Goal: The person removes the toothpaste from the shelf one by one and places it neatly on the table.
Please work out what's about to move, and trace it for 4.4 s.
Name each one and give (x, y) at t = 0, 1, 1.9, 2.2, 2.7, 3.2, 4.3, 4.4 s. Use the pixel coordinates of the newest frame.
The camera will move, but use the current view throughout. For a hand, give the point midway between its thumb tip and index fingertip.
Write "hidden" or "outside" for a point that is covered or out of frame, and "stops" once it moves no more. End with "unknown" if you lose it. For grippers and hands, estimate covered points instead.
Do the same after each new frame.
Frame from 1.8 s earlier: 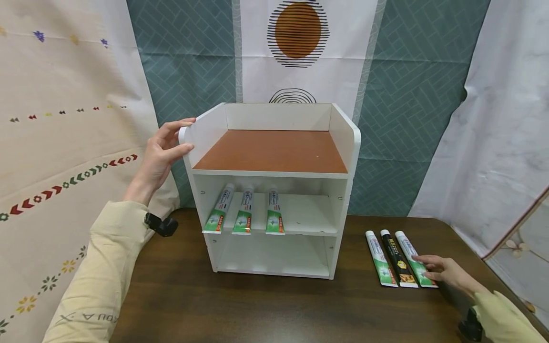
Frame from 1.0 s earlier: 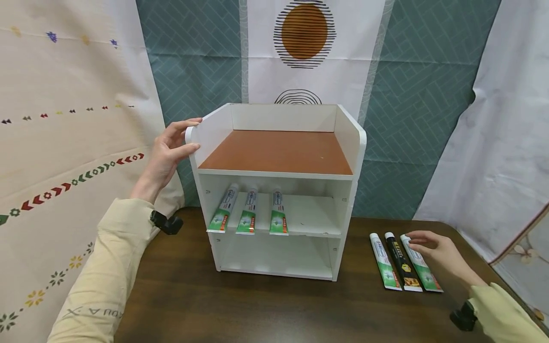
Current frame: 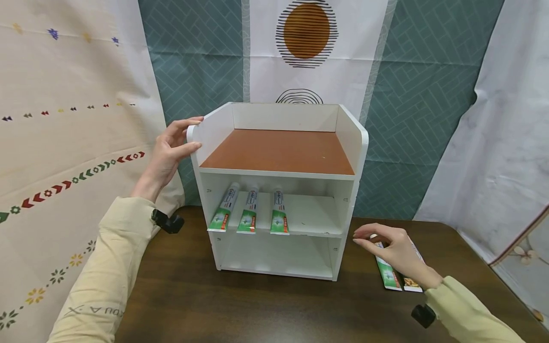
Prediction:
green and white toothpaste tube: (279, 212) (279, 212) (277, 213) (278, 213) (277, 215) (287, 218) (328, 259) (334, 260)
right hand: (355, 241) (302, 225) (275, 220) (271, 218) (268, 221) (283, 226) (344, 262) (350, 263)

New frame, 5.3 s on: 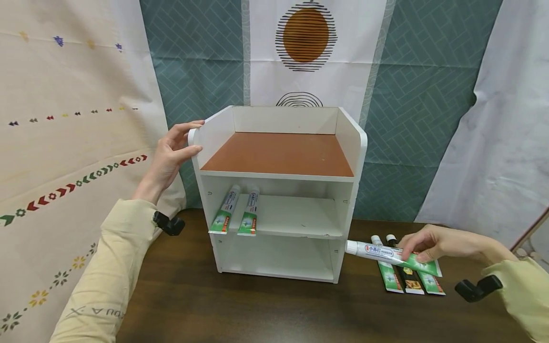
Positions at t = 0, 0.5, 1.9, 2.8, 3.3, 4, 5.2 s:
green and white toothpaste tube: (394, 257) (413, 252) (439, 263) stops
right hand: (410, 261) (425, 259) (435, 272) (441, 276) (441, 276) (428, 249) (355, 252)

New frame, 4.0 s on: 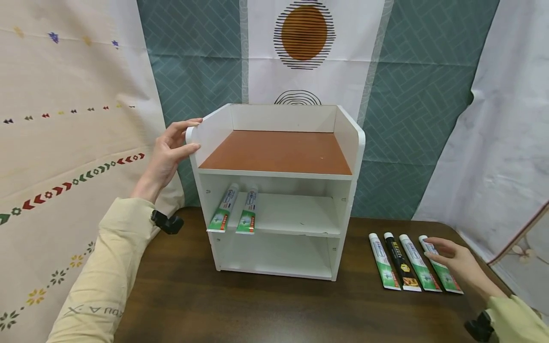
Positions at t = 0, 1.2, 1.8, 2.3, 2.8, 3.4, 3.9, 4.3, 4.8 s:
green and white toothpaste tube: (248, 212) (248, 212) (248, 212) (248, 212) (247, 212) (245, 212) (251, 216) (263, 216) (270, 236)
right hand: (425, 247) (353, 250) (298, 235) (265, 218) (243, 215) (237, 216) (243, 221) (259, 223) (278, 242)

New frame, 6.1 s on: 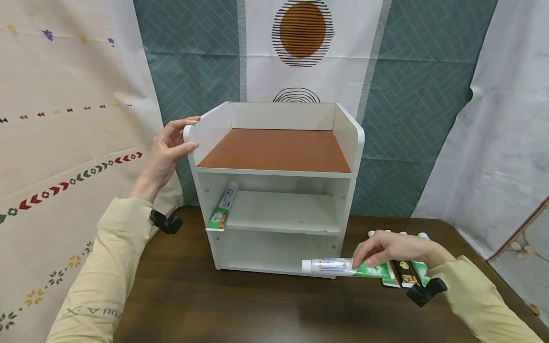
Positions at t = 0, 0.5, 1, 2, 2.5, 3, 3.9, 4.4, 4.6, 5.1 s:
green and white toothpaste tube: (347, 268) (384, 263) (405, 263) (407, 254) (439, 257) (458, 261) stops
right hand: (360, 267) (398, 263) (418, 267) (410, 263) (439, 266) (455, 269) (458, 270) (457, 264) (445, 255) (397, 245)

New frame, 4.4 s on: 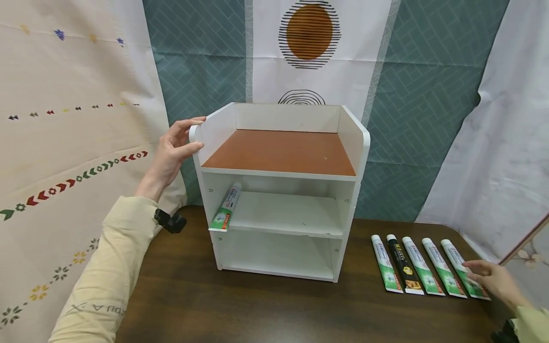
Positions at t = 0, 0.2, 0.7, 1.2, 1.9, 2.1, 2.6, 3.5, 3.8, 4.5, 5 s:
green and white toothpaste tube: (226, 208) (226, 208) (226, 208) (226, 208) (226, 208) (226, 208) (226, 208) (224, 208) (223, 208) (234, 219) (248, 228)
right hand: (463, 270) (451, 261) (402, 250) (372, 252) (328, 245) (308, 237) (255, 219) (215, 214) (212, 216) (226, 227) (250, 238)

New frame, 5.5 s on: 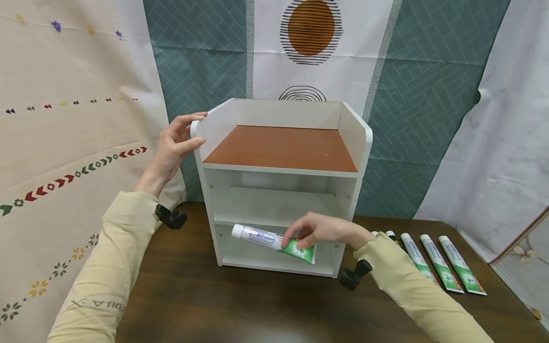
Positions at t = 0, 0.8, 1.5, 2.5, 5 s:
green and white toothpaste tube: (274, 242) (353, 254) (401, 259) (388, 256) (476, 262)
right hand: (287, 249) (370, 260) (418, 267) (388, 267) (476, 273)

